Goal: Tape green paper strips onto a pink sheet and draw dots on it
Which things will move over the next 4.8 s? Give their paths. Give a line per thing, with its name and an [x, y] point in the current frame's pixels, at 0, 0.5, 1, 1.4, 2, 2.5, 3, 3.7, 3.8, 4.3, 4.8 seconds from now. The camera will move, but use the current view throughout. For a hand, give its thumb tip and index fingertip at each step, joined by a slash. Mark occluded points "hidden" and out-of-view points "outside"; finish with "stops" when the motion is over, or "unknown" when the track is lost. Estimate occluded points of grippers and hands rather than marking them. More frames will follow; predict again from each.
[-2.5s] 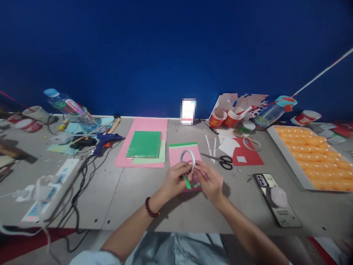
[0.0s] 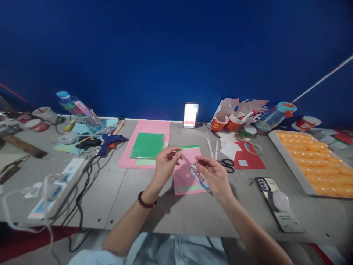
white double-sided tape roll: [200, 177] [195, 165] [191, 159] [192, 159] hidden hidden hidden hidden hidden [194, 169] [185, 170]
right hand: [187, 167]/[185, 161] [178, 153]/[179, 145] [175, 155]/[175, 146] [176, 155]/[176, 146] [176, 155]/[176, 147] [177, 155]/[176, 147] [177, 155]/[176, 148] [177, 156]/[176, 148] [177, 156]/[176, 148] [174, 158]/[172, 148] [170, 163]/[169, 153]

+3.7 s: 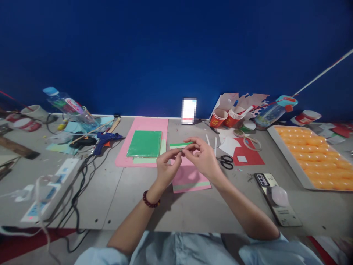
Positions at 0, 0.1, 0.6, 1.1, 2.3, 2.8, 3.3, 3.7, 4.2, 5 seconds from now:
white double-sided tape roll: hidden hidden [192, 167] [183, 168] [183, 170] [183, 172] [183, 173] [183, 172] [183, 172] [190, 170]
green paper strip: [183, 148] [182, 148] [179, 146] [178, 149] [177, 151] [176, 151] [175, 150] [176, 149] [177, 145] [175, 144]
left hand: [170, 156]/[173, 154] [170, 155]/[173, 155] [166, 152]/[168, 153] [165, 151]/[167, 154] [166, 149]/[166, 152] [163, 147]/[164, 150] [163, 146]/[163, 151] [164, 146]/[163, 151] [163, 147]/[164, 149] [161, 147]/[163, 148]
right hand: [175, 153]/[174, 146] [175, 153]/[174, 146] [171, 156]/[170, 146] [168, 161]/[167, 150] [166, 163]/[167, 155] [166, 162]/[170, 154] [165, 162]/[169, 160] [166, 160]/[166, 155] [167, 160]/[169, 152] [169, 156]/[172, 157]

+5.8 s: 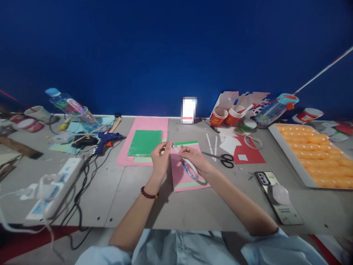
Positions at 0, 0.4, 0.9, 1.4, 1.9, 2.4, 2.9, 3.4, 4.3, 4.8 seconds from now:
white double-sided tape roll: [190, 169] [188, 170] [186, 170] [185, 170] [182, 171] [180, 171] [180, 170] [179, 169] [180, 169] [182, 167]

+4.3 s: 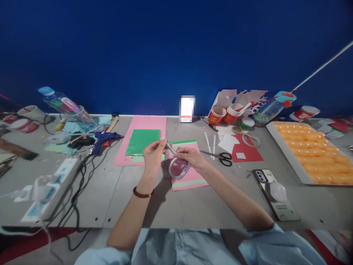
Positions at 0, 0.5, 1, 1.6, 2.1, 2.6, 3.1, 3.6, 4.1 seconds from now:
white double-sided tape roll: [179, 168] [180, 166] [179, 160] [190, 155] [189, 156] [186, 154] [186, 154] [185, 157] [186, 167]
green paper strip: [171, 148] [171, 148] [174, 145] [183, 143] [184, 148] [185, 153] [186, 155] [184, 158] [184, 163]
left hand: [156, 142]/[157, 145] [154, 142]/[155, 144] [157, 145]/[158, 148] [157, 153]/[158, 156] [163, 162]/[161, 160] [164, 166]/[163, 162] [164, 168]/[166, 163] [168, 176]/[171, 158] [173, 183]/[177, 161]
right hand: [163, 158]/[165, 158] [164, 157]/[170, 154] [165, 156]/[165, 150] [174, 153]/[173, 141] [174, 157]/[174, 143] [172, 162]/[172, 156] [177, 153]/[175, 166] [178, 154]/[170, 159] [175, 155]/[170, 154]

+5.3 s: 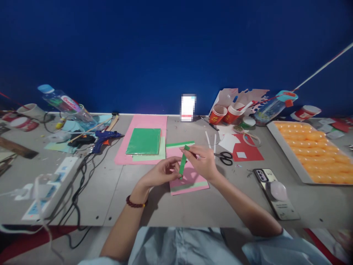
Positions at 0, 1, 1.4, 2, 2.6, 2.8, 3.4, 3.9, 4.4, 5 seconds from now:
white double-sided tape roll: [181, 163] [180, 165] [176, 161] [174, 161] [178, 160] [184, 162] [184, 163] [184, 168] [185, 165] [188, 166]
green paper strip: [184, 160] [183, 162] [185, 153] [187, 148] [187, 140] [183, 137] [175, 129] [173, 131] [174, 132] [177, 130]
left hand: [172, 179]/[174, 165] [171, 180]/[175, 170] [171, 176]/[167, 147] [166, 165]/[174, 157] [174, 151]/[171, 153] [173, 142]/[169, 149] [165, 123]/[167, 128] [158, 120]/[162, 125] [161, 121]/[166, 127] [165, 124]/[166, 129]
right hand: [174, 152]/[170, 159] [173, 155]/[168, 157] [174, 148]/[171, 152] [175, 142]/[171, 144] [177, 138]/[171, 141] [179, 143]/[168, 138] [169, 148]/[171, 150] [170, 150]/[167, 158] [171, 151]/[168, 158] [173, 149]/[170, 155]

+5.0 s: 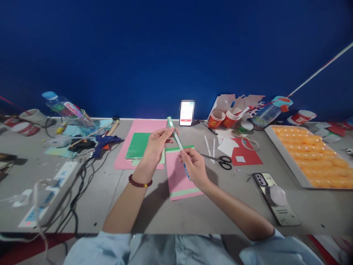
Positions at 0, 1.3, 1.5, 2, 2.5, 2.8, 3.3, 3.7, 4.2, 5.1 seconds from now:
left hand: [164, 130]/[166, 134] [159, 127]/[158, 129] [159, 127]/[159, 129] [160, 127]/[159, 129] [159, 126]/[158, 130] [160, 126]/[158, 130] [159, 126]/[158, 129] [156, 125]/[164, 129] [173, 137]/[171, 143] [173, 138]/[170, 142]
right hand: [172, 153]/[169, 160] [171, 154]/[168, 160] [171, 154]/[168, 160] [171, 153]/[168, 160] [171, 152]/[168, 159] [170, 151]/[167, 159] [169, 150]/[170, 144] [170, 149]/[170, 144] [172, 147]/[172, 143] [169, 151]/[170, 147]

